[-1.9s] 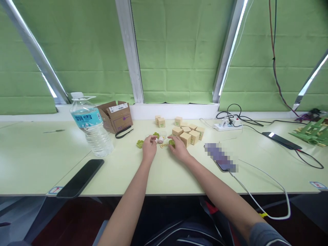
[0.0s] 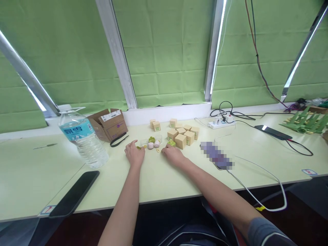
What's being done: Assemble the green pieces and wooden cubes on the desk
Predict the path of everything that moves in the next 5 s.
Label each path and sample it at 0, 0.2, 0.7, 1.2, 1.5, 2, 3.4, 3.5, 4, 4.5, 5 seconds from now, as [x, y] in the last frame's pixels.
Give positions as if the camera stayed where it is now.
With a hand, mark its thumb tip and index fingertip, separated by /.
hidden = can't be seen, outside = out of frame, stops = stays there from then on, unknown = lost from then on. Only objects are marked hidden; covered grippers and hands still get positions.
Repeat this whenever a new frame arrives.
green leaf-shaped piece: [138, 147] [138, 148] [143, 142] [156, 144] [160, 147] [161, 147] [162, 148] [162, 148] [162, 146] [159, 142] [162, 144]
small gold ring: [162, 151] [162, 152] [160, 145] [162, 144] [162, 145] [163, 146] hidden hidden hidden hidden hidden
left hand: [141, 147]/[137, 140] [140, 150]/[135, 144] [146, 143]/[141, 135] [158, 148]/[158, 140] [161, 150]/[163, 142] [163, 151]/[164, 143] [165, 152]/[166, 144] [165, 152]/[166, 144] [165, 151]/[165, 142] [162, 147]/[159, 139] [164, 149]/[163, 141]
right hand: [165, 152]/[163, 155] [163, 154]/[162, 155] [162, 146]/[158, 146] [163, 146]/[161, 144] [164, 147]/[162, 145] [165, 147]/[163, 146] [166, 148]/[164, 149] [166, 149]/[164, 149] [164, 147]/[163, 148] [167, 142]/[164, 138] [165, 143]/[161, 145]

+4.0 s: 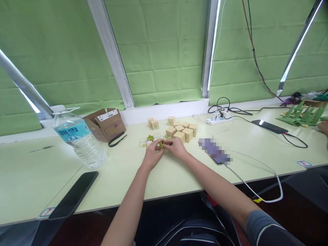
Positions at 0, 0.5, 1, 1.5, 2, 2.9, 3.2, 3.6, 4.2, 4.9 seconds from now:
left hand: [164, 149]/[164, 141] [161, 145]/[158, 137] [163, 148]/[161, 139] stops
right hand: [163, 145]/[162, 146] [166, 140]/[163, 137] [164, 142]/[160, 143] stops

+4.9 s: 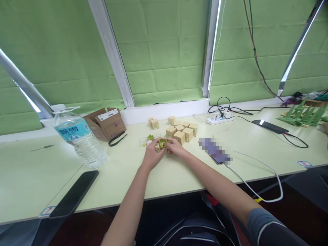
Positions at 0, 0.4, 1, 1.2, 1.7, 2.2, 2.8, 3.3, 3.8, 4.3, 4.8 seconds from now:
green leaf-shaped piece: [162, 143] [157, 141] [143, 138] [145, 139] [153, 141] [153, 141] [149, 139] [150, 139] [151, 140] [151, 141] [154, 141]
left hand: [164, 148]/[163, 139] [160, 145]/[158, 138] [147, 139]/[141, 136] [150, 140]/[143, 137] [157, 143]/[153, 139] [156, 141]/[152, 139] [153, 141]/[147, 137] [154, 143]/[148, 137] [155, 144]/[150, 137] [154, 144]/[150, 137] [157, 145]/[154, 138]
right hand: [163, 144]/[161, 142] [162, 141]/[159, 140] [161, 147]/[159, 144] [161, 147]/[158, 144] [161, 147]/[159, 144] [162, 151]/[160, 140] [155, 144]/[155, 140] [157, 142]/[159, 140] unknown

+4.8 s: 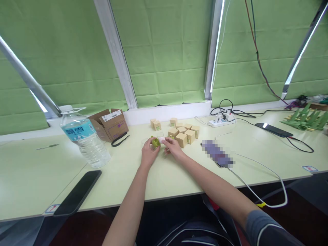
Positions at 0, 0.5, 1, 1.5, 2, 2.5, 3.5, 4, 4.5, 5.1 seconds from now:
green leaf-shaped piece: [156, 142] [156, 142] [156, 143] [156, 143] [157, 144] [159, 144] [159, 147] stops
right hand: [162, 140]/[161, 140] [161, 141]/[161, 139] [161, 142]/[162, 138] [161, 143]/[160, 139] [161, 143]/[160, 140] [162, 142]/[161, 139] [161, 146]/[160, 141] stops

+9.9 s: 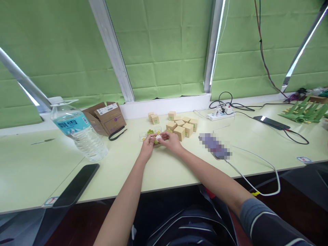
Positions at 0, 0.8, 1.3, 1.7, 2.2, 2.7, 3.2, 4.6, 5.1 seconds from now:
clear plastic cup: [157, 129] [157, 129] [157, 129] [157, 129] [157, 129] [157, 129] [156, 130] [157, 145] [160, 145]
left hand: [156, 137]/[158, 135] [157, 138]/[159, 136] [157, 137]/[159, 135] [158, 137]/[159, 135] [157, 136]/[158, 135] [151, 134]/[151, 134] stops
right hand: [158, 140]/[159, 136] [158, 141]/[159, 143] [158, 141]/[160, 139] [159, 139]/[159, 137] [163, 136]/[159, 136] [161, 141]/[156, 139] [159, 135]/[156, 132] [162, 145]/[157, 145] [163, 139]/[162, 138]

